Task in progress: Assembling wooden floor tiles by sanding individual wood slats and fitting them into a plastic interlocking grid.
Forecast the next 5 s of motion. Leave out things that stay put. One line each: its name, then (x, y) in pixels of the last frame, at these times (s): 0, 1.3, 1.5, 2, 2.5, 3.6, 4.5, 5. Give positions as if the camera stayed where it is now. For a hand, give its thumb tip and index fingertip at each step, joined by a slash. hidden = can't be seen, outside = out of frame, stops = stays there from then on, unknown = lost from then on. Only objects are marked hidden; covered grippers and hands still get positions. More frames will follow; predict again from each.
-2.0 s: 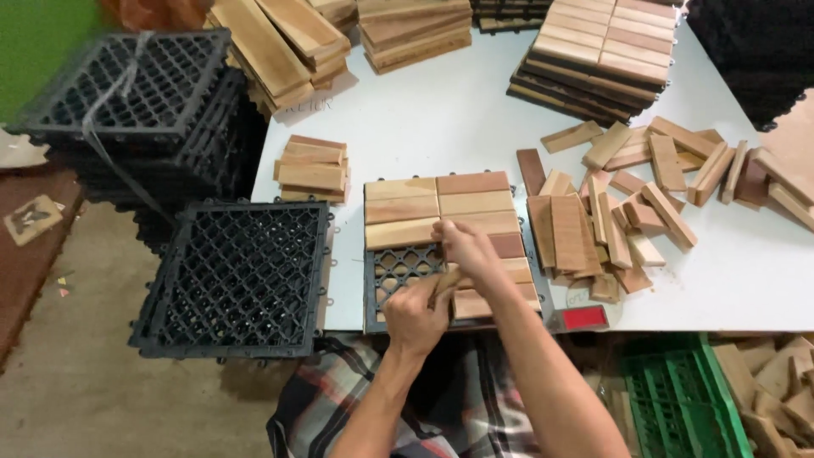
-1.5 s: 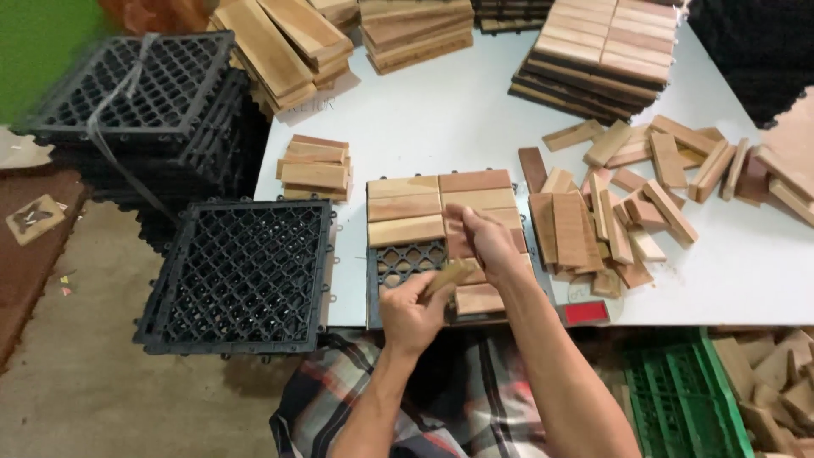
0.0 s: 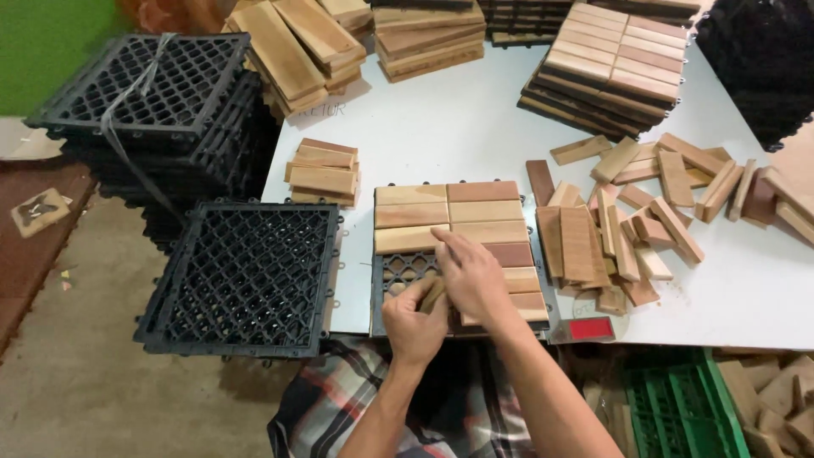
light wooden slat: (434, 294) (432, 294) (418, 270) (426, 280) (449, 284) hidden hidden (423, 315)
round sandpaper disc: hidden (459, 286) (466, 328) (493, 300) (485, 283) hidden hidden hidden
left hand: (450, 292)/(443, 284) (432, 275)/(417, 241) (410, 252)/(383, 234) (398, 277)/(382, 249) (460, 290)/(437, 302) (441, 306)/(433, 311) (443, 308)/(433, 324) (441, 309)/(429, 257)
right hand: (438, 248)/(428, 231) (458, 253)/(432, 244) (461, 289)/(435, 289) (473, 294)/(477, 271) (466, 281)/(462, 262) (430, 255)/(412, 256) (426, 267)/(409, 267) (476, 243)/(490, 216)

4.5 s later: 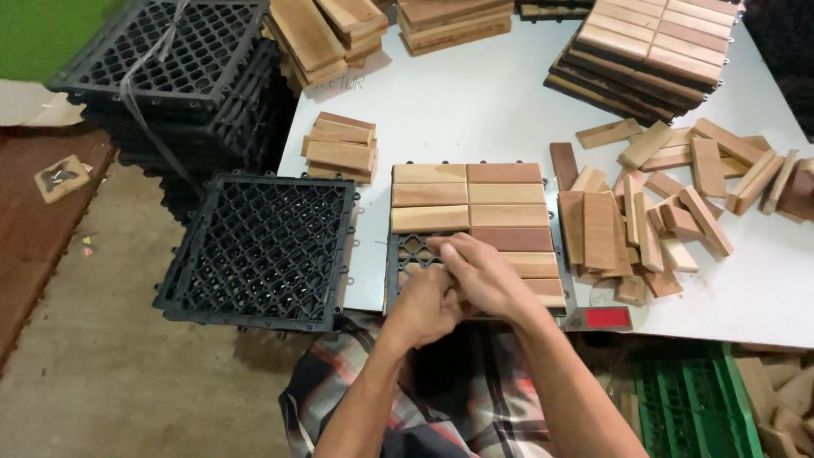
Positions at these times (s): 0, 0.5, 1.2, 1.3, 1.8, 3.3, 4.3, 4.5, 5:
light wooden slat: hidden (438, 293) (436, 257) (443, 249) (452, 244) (428, 264) (435, 239) stops
left hand: (459, 287)/(448, 301) (457, 288)/(447, 234) (419, 237)/(413, 213) (413, 238)/(406, 214) (416, 250)/(406, 226) (435, 275)/(420, 244) (440, 258)/(412, 213) (436, 252)/(417, 209) (436, 253)/(409, 210)
right hand: (443, 244)/(425, 244) (493, 222)/(509, 195) (455, 280)/(457, 263) (474, 259)/(478, 237) (480, 259)/(493, 229) (437, 308)/(441, 266) (448, 253)/(456, 223) stops

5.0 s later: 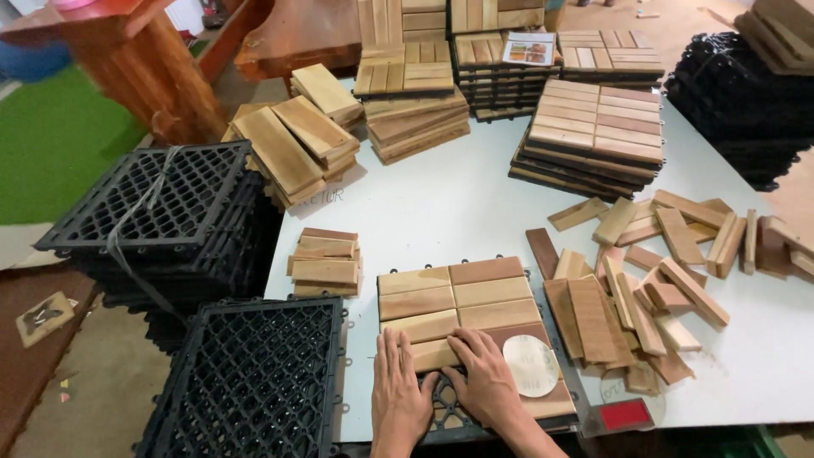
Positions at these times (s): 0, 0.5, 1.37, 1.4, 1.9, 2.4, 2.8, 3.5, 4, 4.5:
tan wooden slat: (593, 318) (593, 318) (593, 318) (593, 318) (594, 311) (559, 323) (519, 340) (459, 413) (450, 405) (439, 388)
left hand: (436, 370)/(401, 331) (427, 372)/(409, 335) (418, 375)/(412, 341) (416, 375)/(413, 342) (401, 387)/(425, 345) (419, 366)/(383, 342) (420, 367)/(386, 339) (437, 378)/(431, 356) (446, 385)/(458, 379) (436, 367)/(444, 365)
right hand: (446, 365)/(449, 338) (446, 369)/(450, 341) (444, 368)/(449, 342) (441, 368)/(448, 342) (577, 338)/(593, 325) (582, 340)/(562, 315) (530, 360)/(524, 333) (474, 442)/(464, 408) (470, 410)/(468, 399) (498, 382)/(524, 345)

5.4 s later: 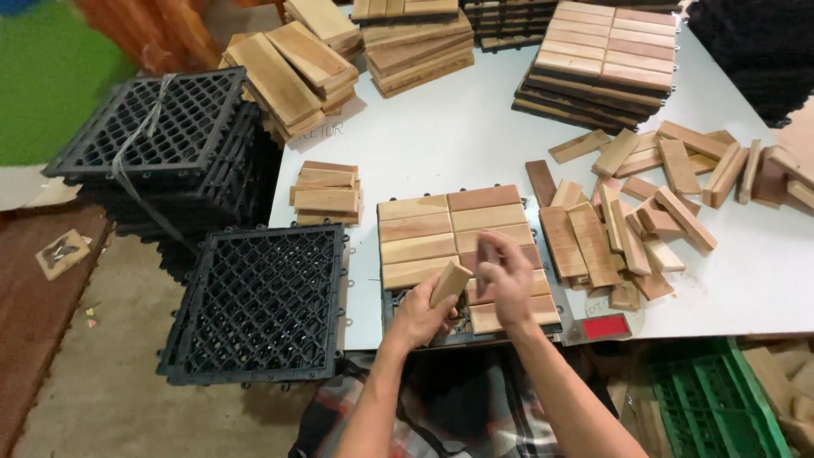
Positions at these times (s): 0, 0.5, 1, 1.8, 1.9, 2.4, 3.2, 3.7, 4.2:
round sandpaper disc: (488, 261) (470, 250) (469, 222) (470, 250) (491, 255) (452, 277) (476, 259) hidden hidden
tan wooden slat: (448, 285) (455, 285) (437, 289) (450, 288) (450, 289) (439, 303) (442, 305) (414, 271) (410, 297)
left hand: (457, 298)/(455, 283) (459, 293)/(443, 297) (442, 299)/(427, 306) (461, 292)/(454, 308) (459, 300)/(449, 315) (453, 305)/(447, 313) (431, 276)/(457, 284) (389, 256)/(425, 251) (376, 285)/(421, 270)
right hand: (483, 272)/(480, 236) (468, 228)/(445, 241) (477, 225)/(461, 207) (470, 217)/(450, 227) (487, 219)/(462, 210) (425, 273)/(420, 260) (500, 228)/(479, 199) (466, 273)/(458, 233) (466, 268)/(452, 256)

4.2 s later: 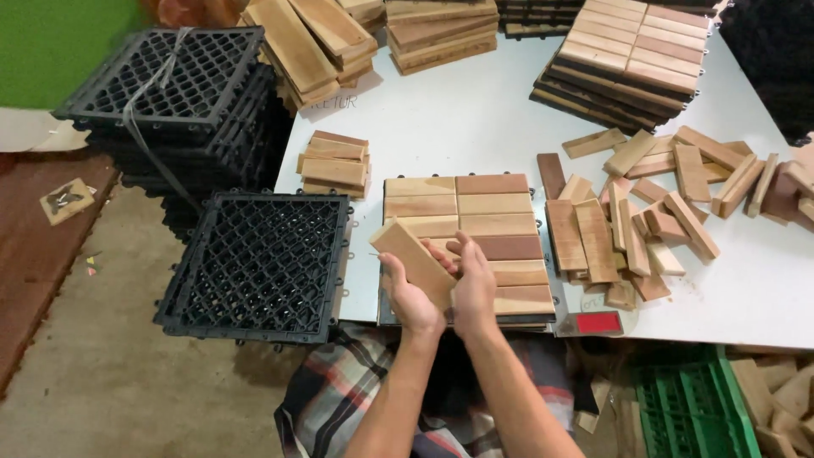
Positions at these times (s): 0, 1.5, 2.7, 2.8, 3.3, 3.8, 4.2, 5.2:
tan wooden slat: (415, 265) (432, 238) (448, 247) (449, 251) (444, 302) (447, 292) (438, 266) (430, 258)
left hand: (381, 250)/(427, 241) (421, 219)/(445, 245) (441, 241)/(456, 253) (441, 251)/(454, 269) (447, 270)/(452, 279) (449, 268)/(455, 276) (434, 251)/(444, 247) (401, 247)/(414, 228)
right hand: (472, 245)/(458, 232) (449, 229)/(448, 206) (450, 246)/(467, 222) (452, 259)/(474, 234) (480, 197)/(514, 188) (506, 184)/(535, 173) (476, 244)/(498, 220) (445, 312)/(470, 260)

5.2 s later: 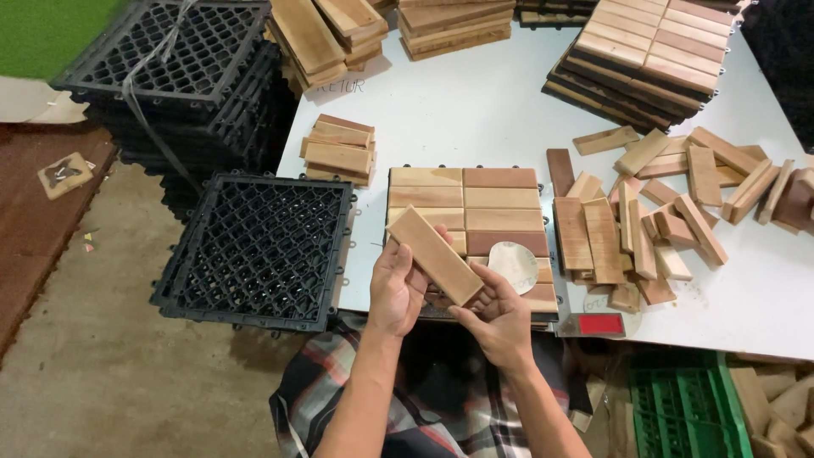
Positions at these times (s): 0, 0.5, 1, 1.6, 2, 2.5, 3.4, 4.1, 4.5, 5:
round sandpaper disc: (513, 267) (513, 267) (513, 267) (513, 267) (513, 267) (502, 266) (493, 253) hidden hidden hidden
tan wooden slat: (435, 256) (424, 270) (424, 266) (423, 265) (398, 266) stops
left hand: (406, 243)/(419, 225) (402, 282)/(379, 254) (405, 279)/(380, 253) (463, 278)/(445, 231) (465, 275)/(456, 229) (473, 249)/(449, 204) (470, 239)/(449, 203) (471, 220)/(447, 184) (475, 238)/(466, 202) (479, 245)/(468, 206)
right hand: (447, 311)/(474, 259) (463, 291)/(463, 258) (452, 285)/(464, 256) (455, 293)/(464, 249) (457, 312)/(470, 246) (479, 280)/(507, 242) (469, 259)/(494, 223) (484, 238)/(511, 205) (481, 229)/(506, 206) (480, 233)/(503, 208)

